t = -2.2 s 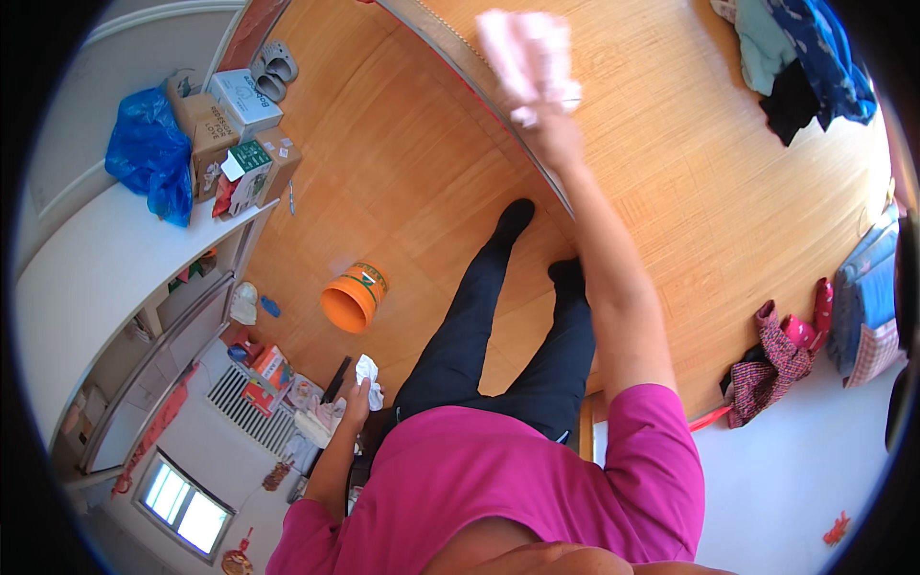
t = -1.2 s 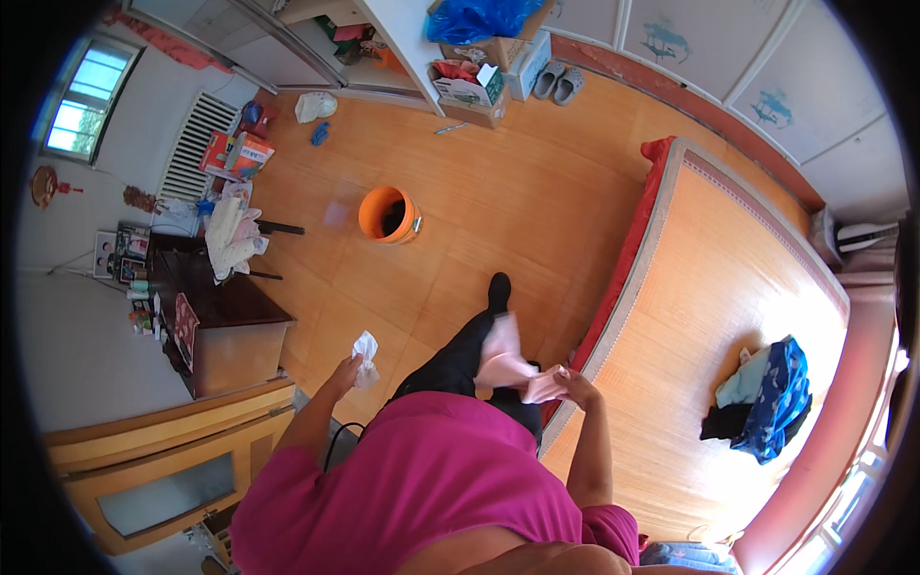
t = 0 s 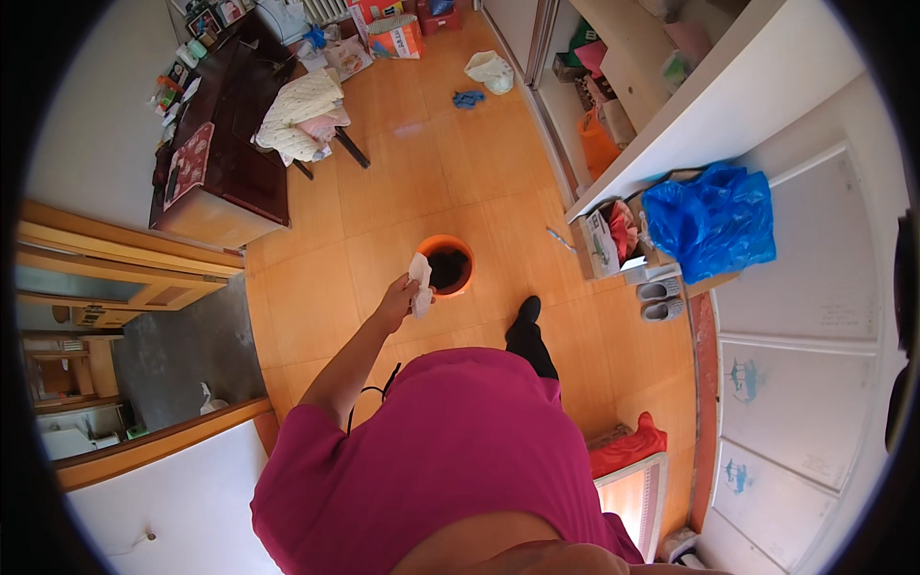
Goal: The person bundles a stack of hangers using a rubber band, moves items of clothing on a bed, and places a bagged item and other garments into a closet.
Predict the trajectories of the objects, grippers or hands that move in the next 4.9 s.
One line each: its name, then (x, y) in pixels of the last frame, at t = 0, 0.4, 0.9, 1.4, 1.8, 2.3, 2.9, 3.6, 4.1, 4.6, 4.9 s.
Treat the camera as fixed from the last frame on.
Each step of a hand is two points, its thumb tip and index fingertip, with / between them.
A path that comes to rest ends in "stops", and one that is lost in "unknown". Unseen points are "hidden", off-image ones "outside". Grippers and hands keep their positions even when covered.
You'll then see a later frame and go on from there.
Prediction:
crumpled white tissue: (420, 282) (401, 295) (394, 203) (416, 145) (445, 86) hidden hidden outside outside outside outside
cream printed bag: (490, 70) (490, 70) (490, 70) (490, 70) (490, 70) (480, 68) (437, 7) outside outside outside outside
left hand: (416, 280)/(426, 277) (402, 285)/(404, 283) (388, 188)/(395, 194) (407, 142)/(417, 147) (437, 89)/(445, 93) (430, 77)/(435, 77) (444, 27)/(422, 20) outside outside outside outside
right hand: (557, 437)/(552, 442) (609, 252)/(609, 264) (533, 133)/(536, 141) (510, 79)/(510, 83) (493, 73)/(495, 77) (500, 67)/(497, 69) outside (453, 26)/(452, 31) (520, 23)/(523, 27) outside outside

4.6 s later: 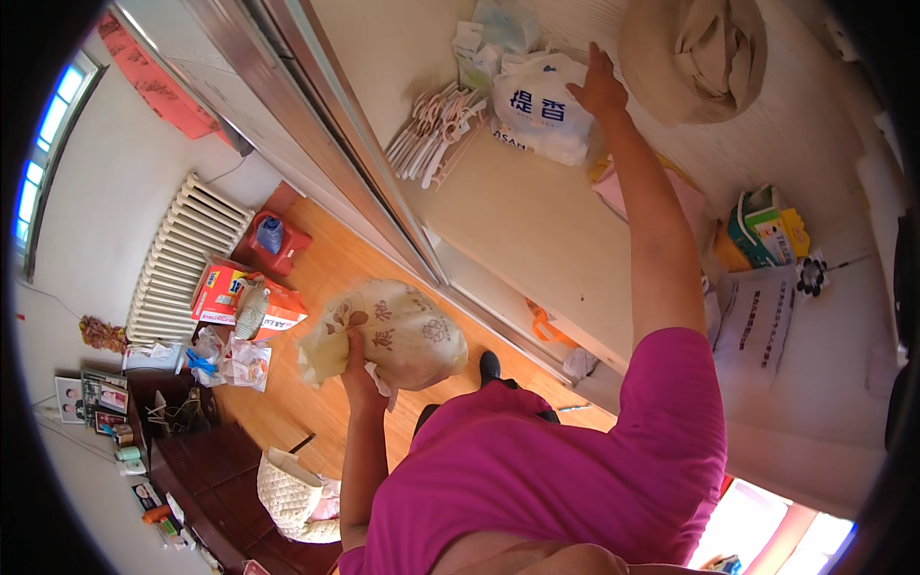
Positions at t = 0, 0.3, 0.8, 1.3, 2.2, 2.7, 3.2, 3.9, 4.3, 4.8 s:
crumpled white tissue: (382, 385) (399, 360) (445, 288) (517, 294) (483, 157) (409, 156) (441, 169) (481, 187) (482, 166) (486, 164)
cream printed bag: (391, 335) (410, 308) (472, 242) (563, 244) (583, 120) (571, 143) (554, 137) (553, 135) (518, 131) (565, 133)
white plastic bag with blue lettering: (543, 108) (539, 103) (553, 153) (540, 127) (527, 178) (509, 188) (510, 178) (539, 181) (530, 178) (553, 151)
left hand: (352, 330)/(355, 315) (377, 297)/(377, 284) (454, 247)/(449, 227) (556, 274)/(547, 220) (477, 120)/(467, 113) (476, 128)/(487, 113) (487, 128)/(490, 105) (489, 135)/(479, 102) (479, 115)/(475, 91) (519, 127)/(529, 100)
right hand: (570, 81)/(590, 50) (570, 123)/(553, 109) (592, 235)/(581, 224) (525, 282)/(532, 229) (580, 117)/(581, 103) (567, 153)/(565, 133) (553, 128)/(541, 115) (572, 113)/(570, 76) (551, 123)/(519, 91) (511, 151)/(516, 138)

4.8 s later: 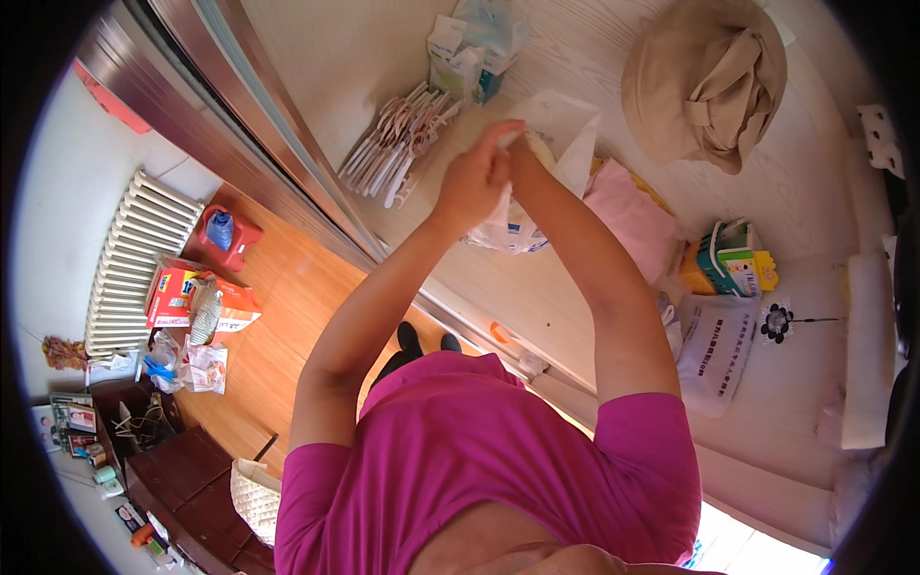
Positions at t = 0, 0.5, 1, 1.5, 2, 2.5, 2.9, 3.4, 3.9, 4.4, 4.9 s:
crumpled white tissue: (455, 195) (460, 194) (467, 188) (479, 180) (415, 394) (417, 453) (406, 504) (403, 506) stops
cream printed bag: (538, 149) (515, 151) (528, 156) (545, 57) (529, 63) (529, 63) (529, 63) hidden hidden hidden hidden
white plastic bag with blue lettering: (529, 180) (518, 181) (517, 183) (537, 106) (526, 112) (515, 130) (515, 130) hidden hidden hidden hidden
sliding closet door with blossom pattern: hidden hidden hidden hidden hidden (359, 211) (386, 162) (443, 185) (549, 251) (608, 303) (616, 309)
left hand: (497, 158)/(512, 129) (459, 138)/(458, 113) (483, 143)/(481, 129) (498, 133)/(496, 123) (402, 359)/(407, 356) (398, 432)/(405, 429) (383, 488)/(389, 483) stops
right hand: (478, 167)/(485, 151) (567, 177)/(600, 143) (497, 246)/(542, 204) (513, 142)/(562, 120) (530, 156)/(571, 135) (350, 235)/(355, 186) (357, 205)/(373, 177) (471, 258)/(486, 235) (529, 387)/(528, 374) (585, 401)/(589, 383) (607, 419)/(613, 405)

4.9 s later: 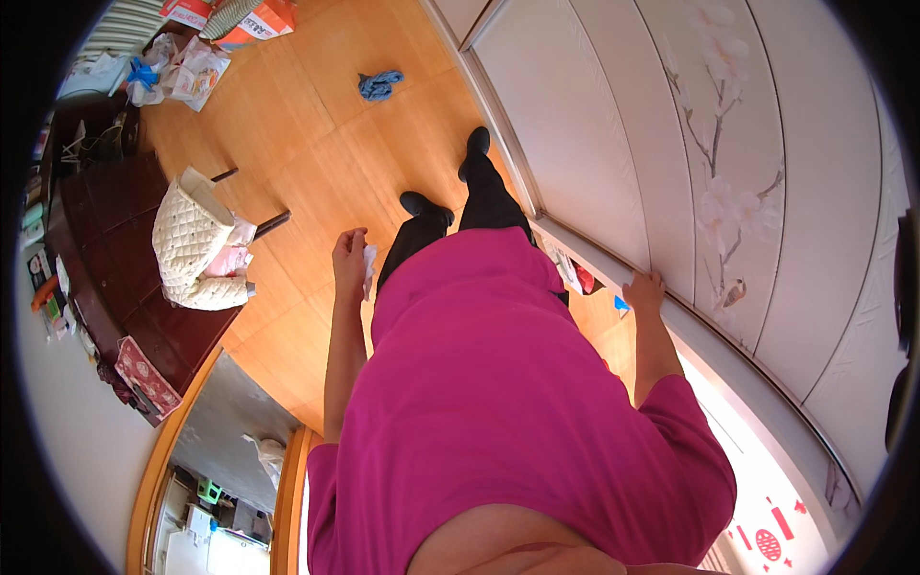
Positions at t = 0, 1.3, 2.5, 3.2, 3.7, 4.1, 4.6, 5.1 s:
crumpled white tissue: (368, 266) (453, 285) hidden hidden hidden hidden hidden hidden
white cloth: (557, 201) (557, 201) (558, 198) (430, 251) (408, 253) (400, 271) (396, 258) (362, 258)
sliding closet door with blossom pattern: (697, 187) (722, 204) (602, 151) (701, 157) (717, 152) (709, 168) (707, 187) (707, 107)
left hand: (359, 232)/(366, 232) (447, 254)/(447, 255) (448, 267)/(446, 258) (439, 257)/(437, 243) (406, 278)/(402, 269) (398, 280)/(392, 270) (396, 271)/(391, 261) (358, 266)/(360, 256)
right hand: (628, 285)/(637, 276) (640, 256)/(635, 262) (539, 206)/(538, 203) (604, 221)/(610, 206) (610, 254)/(614, 231) (614, 276)/(618, 250) (616, 289)/(619, 269) (570, 228)/(576, 217)

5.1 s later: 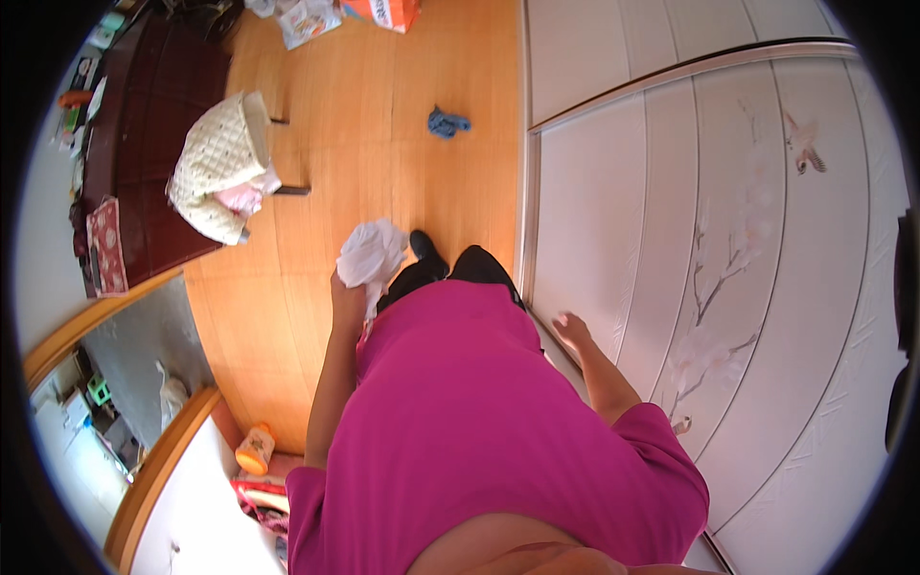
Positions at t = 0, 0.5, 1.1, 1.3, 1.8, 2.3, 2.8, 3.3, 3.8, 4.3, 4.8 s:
white cloth: (372, 256) (362, 182) (371, 71) (396, 52) (418, 18) (413, 8) outside outside outside outside outside
sliding closet door with bamboo pattern: (647, 36) (647, 36) outside (713, 7) (715, 60) (726, 112) (736, 67) (768, 48) outside outside hidden
left hand: (363, 261)/(369, 254) (355, 187)/(355, 172) (379, 81)/(380, 59) (398, 59)/(401, 39) (422, 21)/(426, 3) (408, 12)/outside outside outside outside outside outside
right hand: (551, 323)/(560, 316) (657, 81)/(674, 67) (634, 90)/(642, 94) (638, 103)/(644, 112) (644, 193)/(646, 202) (647, 200)/(666, 200) (662, 37)/(697, 44) (666, 16)/(684, 30) outside outside outside

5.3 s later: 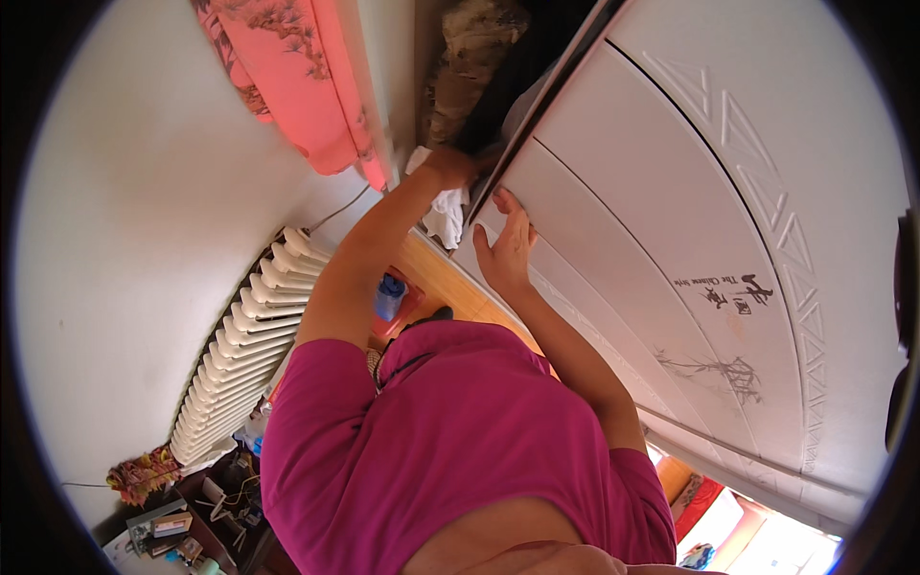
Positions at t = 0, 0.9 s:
white cloth: (443, 208) (444, 227)
sliding closet door with bamboo pattern: (676, 273) (670, 233)
left hand: (472, 180)/(486, 159) (440, 195)/(451, 174)
right hand: (484, 230)/(506, 194) (462, 210)/(481, 158)

